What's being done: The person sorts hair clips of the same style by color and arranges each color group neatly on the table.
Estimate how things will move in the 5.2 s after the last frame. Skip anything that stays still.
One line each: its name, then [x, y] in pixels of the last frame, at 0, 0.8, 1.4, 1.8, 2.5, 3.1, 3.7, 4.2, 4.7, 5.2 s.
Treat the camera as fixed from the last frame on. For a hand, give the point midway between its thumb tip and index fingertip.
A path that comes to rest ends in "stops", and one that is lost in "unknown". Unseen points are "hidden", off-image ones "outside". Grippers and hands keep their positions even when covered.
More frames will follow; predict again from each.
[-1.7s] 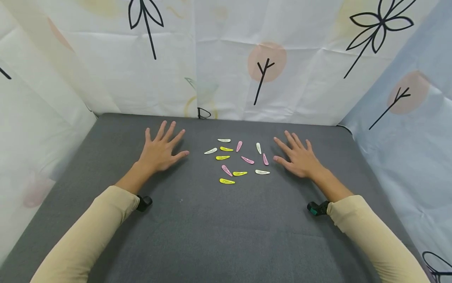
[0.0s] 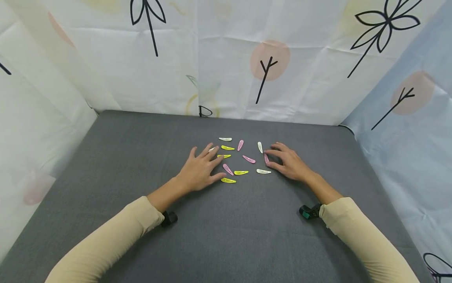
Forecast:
pink hair clip: [227, 169] [229, 170] [229, 167] [229, 165] [229, 165] [229, 165] [229, 165] [228, 163] [213, 159] [192, 158]
left hand: [224, 166] [228, 172] [225, 173] [225, 173] [229, 164] [230, 163] [230, 165] [229, 164] [214, 159] [191, 157]

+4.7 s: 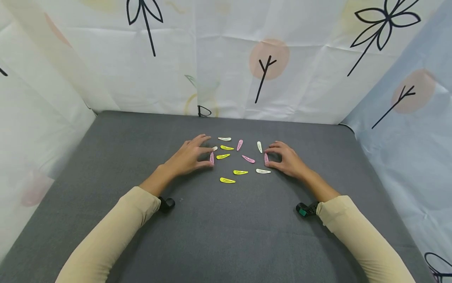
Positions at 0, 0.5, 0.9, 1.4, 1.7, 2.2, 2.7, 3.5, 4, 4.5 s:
pink hair clip: [212, 159] [191, 158] [181, 158] [176, 159] stops
pink hair clip: [266, 159] [266, 159] [266, 159] [266, 159] [266, 159] [266, 159] [266, 158] [266, 158] [267, 157] [254, 155]
left hand: [212, 159] [190, 158] [180, 158] [175, 160] stops
right hand: [265, 159] [265, 159] [265, 159] [265, 159] [265, 159] [265, 159] [266, 158] [266, 158] [266, 158] [253, 157]

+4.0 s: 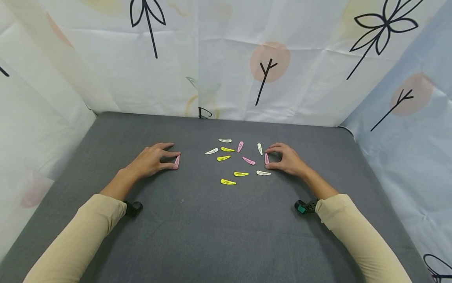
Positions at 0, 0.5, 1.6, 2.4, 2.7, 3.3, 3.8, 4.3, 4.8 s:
pink hair clip: [267, 159] [255, 157] [205, 160] [186, 161] stops
right hand: [266, 160] [254, 158] [202, 162] [183, 161] [181, 161] [181, 161] [180, 161] [180, 161] [191, 158]

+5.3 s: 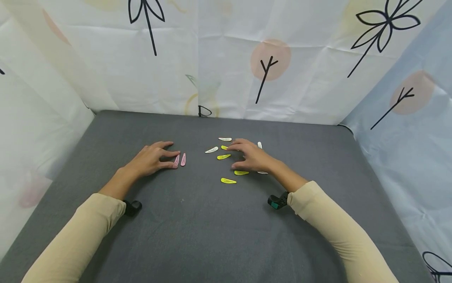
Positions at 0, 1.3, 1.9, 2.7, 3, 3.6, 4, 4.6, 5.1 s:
pink hair clip: hidden [249, 159] [249, 159] [248, 158] [249, 158] [245, 155] [233, 154] [206, 156] [194, 159]
right hand: [228, 159] [252, 157] [250, 158] [248, 158] [248, 158] [244, 156] [230, 155] [204, 158] [190, 160]

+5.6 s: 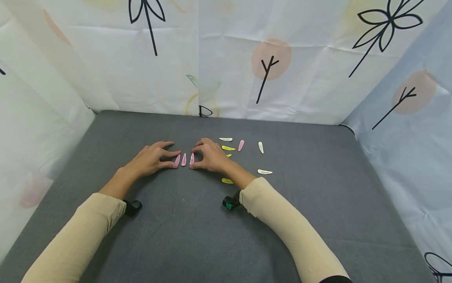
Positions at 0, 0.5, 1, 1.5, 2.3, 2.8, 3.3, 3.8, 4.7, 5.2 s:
pink hair clip: [241, 145] [241, 145] [241, 145] [241, 145] [241, 146] [240, 145] [241, 145] [240, 145] [236, 146] [221, 151]
right hand: [188, 160] [189, 161] [213, 148] [235, 145] [243, 152] [242, 152] [240, 146] [239, 146] [234, 146] [218, 152]

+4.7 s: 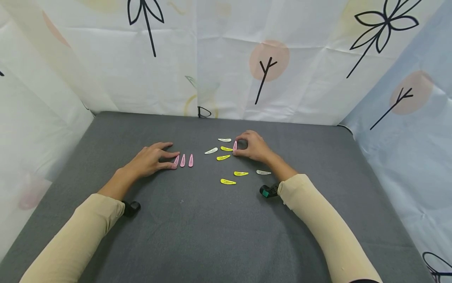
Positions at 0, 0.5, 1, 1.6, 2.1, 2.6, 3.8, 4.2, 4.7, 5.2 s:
pink hair clip: [235, 146] [220, 151] [204, 159] [199, 161] stops
right hand: [233, 147] [217, 153] [201, 161] [195, 162] [195, 162] [202, 159] [259, 169] [266, 172] stops

